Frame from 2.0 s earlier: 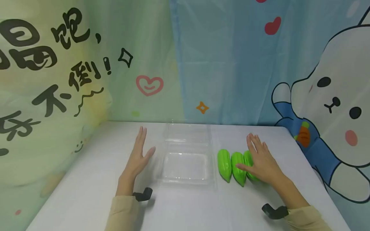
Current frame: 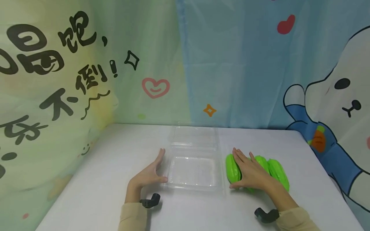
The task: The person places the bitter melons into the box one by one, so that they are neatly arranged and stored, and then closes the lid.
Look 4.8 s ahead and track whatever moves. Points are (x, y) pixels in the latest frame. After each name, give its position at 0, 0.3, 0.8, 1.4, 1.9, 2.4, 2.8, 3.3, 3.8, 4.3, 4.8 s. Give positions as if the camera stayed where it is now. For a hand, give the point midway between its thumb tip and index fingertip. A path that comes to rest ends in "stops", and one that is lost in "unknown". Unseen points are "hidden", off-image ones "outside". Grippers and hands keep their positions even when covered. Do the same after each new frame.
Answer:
green bitter melon: (233, 169) (233, 169) (233, 169) (233, 169) (233, 169) (233, 169) (233, 169) (232, 168) (233, 165) (233, 163) (234, 161)

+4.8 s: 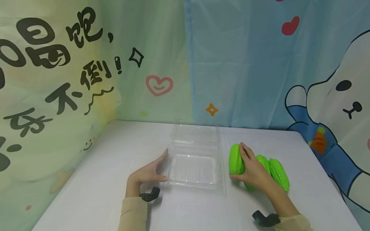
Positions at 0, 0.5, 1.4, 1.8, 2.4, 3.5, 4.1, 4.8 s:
green bitter melon: (236, 160) (234, 158) (222, 157) (217, 156) (212, 157) hidden hidden (188, 161)

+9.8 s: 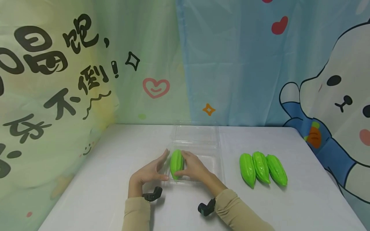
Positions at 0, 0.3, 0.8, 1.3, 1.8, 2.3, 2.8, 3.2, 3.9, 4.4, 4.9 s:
right hand: (182, 161) (182, 160) (182, 160) (180, 160) (182, 160) (184, 160) (192, 159) (202, 160) (233, 159) (256, 160) (273, 160)

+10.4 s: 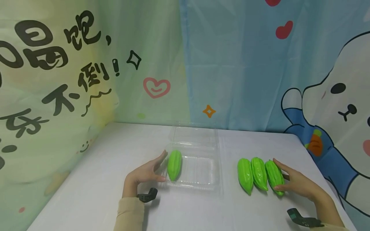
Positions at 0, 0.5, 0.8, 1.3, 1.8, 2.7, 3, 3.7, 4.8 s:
green bitter melon: (275, 177) (275, 177) (276, 176) (277, 175) (277, 174) (278, 171) (278, 169) (273, 167) (258, 166)
right hand: (274, 172) (274, 171) (275, 170) (276, 169) (277, 168) (277, 165) (278, 163) (272, 160) (258, 158)

